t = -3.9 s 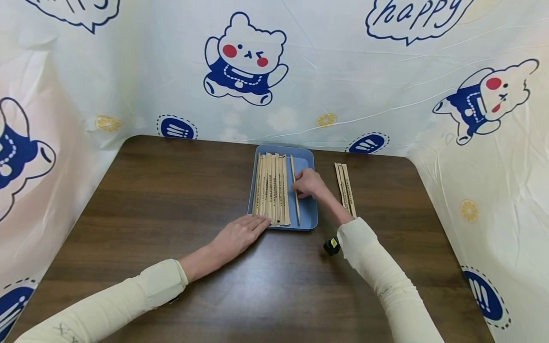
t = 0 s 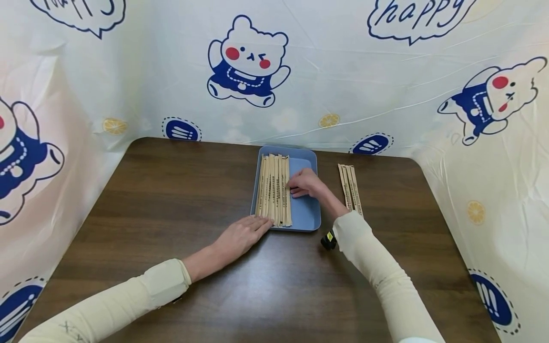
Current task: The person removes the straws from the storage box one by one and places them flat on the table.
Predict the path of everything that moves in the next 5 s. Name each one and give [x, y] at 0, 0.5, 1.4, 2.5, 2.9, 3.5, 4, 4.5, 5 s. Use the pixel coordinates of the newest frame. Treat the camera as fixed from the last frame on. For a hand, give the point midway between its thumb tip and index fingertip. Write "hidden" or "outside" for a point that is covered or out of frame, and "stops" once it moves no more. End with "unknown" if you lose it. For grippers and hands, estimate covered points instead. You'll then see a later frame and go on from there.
paper-wrapped straw: [288, 191] [288, 191] [288, 190] [292, 190] [302, 182] [339, 185] [359, 195] [364, 198] [364, 198]
right hand: [279, 186] [282, 187] [283, 187] [285, 186] [294, 176] [331, 178] [350, 187] [354, 191] [354, 193]

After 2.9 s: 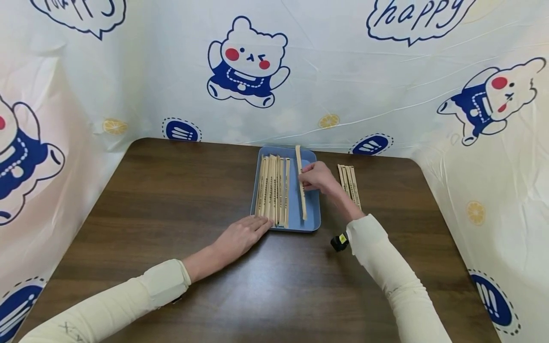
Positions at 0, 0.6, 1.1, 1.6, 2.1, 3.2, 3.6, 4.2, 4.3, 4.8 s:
paper-wrapped straw: [301, 182] [338, 186] [359, 196] [363, 199] stops
right hand: [294, 176] [330, 178] [350, 187] [354, 192] [354, 193] [312, 171] [295, 176] [283, 182] stops

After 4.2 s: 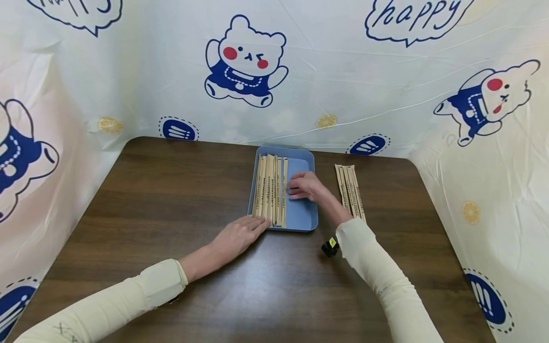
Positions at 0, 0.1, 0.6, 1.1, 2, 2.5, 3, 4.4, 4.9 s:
paper-wrapped straw: [285, 192] [285, 192] [285, 192] [287, 193] [309, 185] [347, 190] [362, 196] stops
right hand: [281, 182] [280, 182] [278, 184] [280, 184] [300, 174] [336, 179] [350, 185] [316, 176] [280, 182]

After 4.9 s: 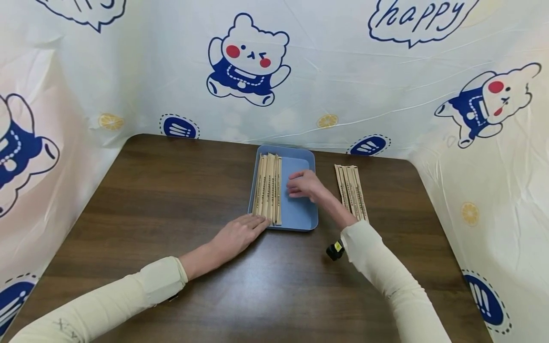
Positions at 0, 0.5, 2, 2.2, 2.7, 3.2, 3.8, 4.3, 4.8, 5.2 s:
paper-wrapped straw: [279, 191] [279, 191] [286, 192] [288, 192] [308, 180] [351, 189] [366, 198] stops
right hand: [281, 181] [276, 183] [276, 190] [280, 188] [299, 174] [341, 183] [357, 193] [356, 196] [356, 197] [352, 187]

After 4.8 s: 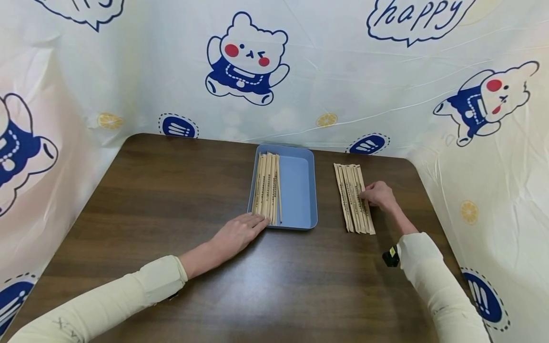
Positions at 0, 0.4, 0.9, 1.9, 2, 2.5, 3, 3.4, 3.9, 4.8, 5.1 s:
paper-wrapped straw: [280, 189] [280, 189] [280, 189] [280, 189] [280, 189] [280, 189] [282, 190] [290, 186] [319, 181] [367, 195] [369, 198]
right hand: [355, 196] [351, 186] [315, 173] [273, 182] [272, 182] [272, 186] [274, 188] [282, 181] [309, 175] [357, 191] [359, 194]

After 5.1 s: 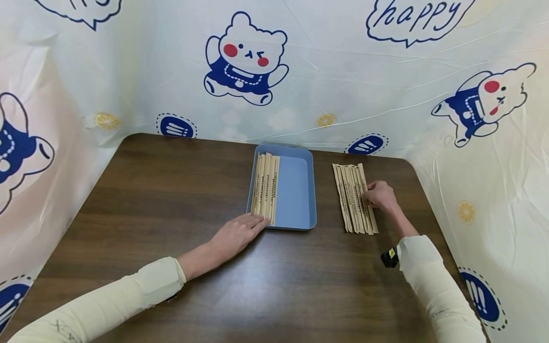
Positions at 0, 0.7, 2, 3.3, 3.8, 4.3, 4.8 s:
paper-wrapped straw: [275, 190] [275, 190] [275, 190] [283, 192] [301, 185] [345, 189] [373, 198]
right hand: [358, 194] [360, 193] [276, 179] [277, 187] [293, 175] [336, 178] [364, 189]

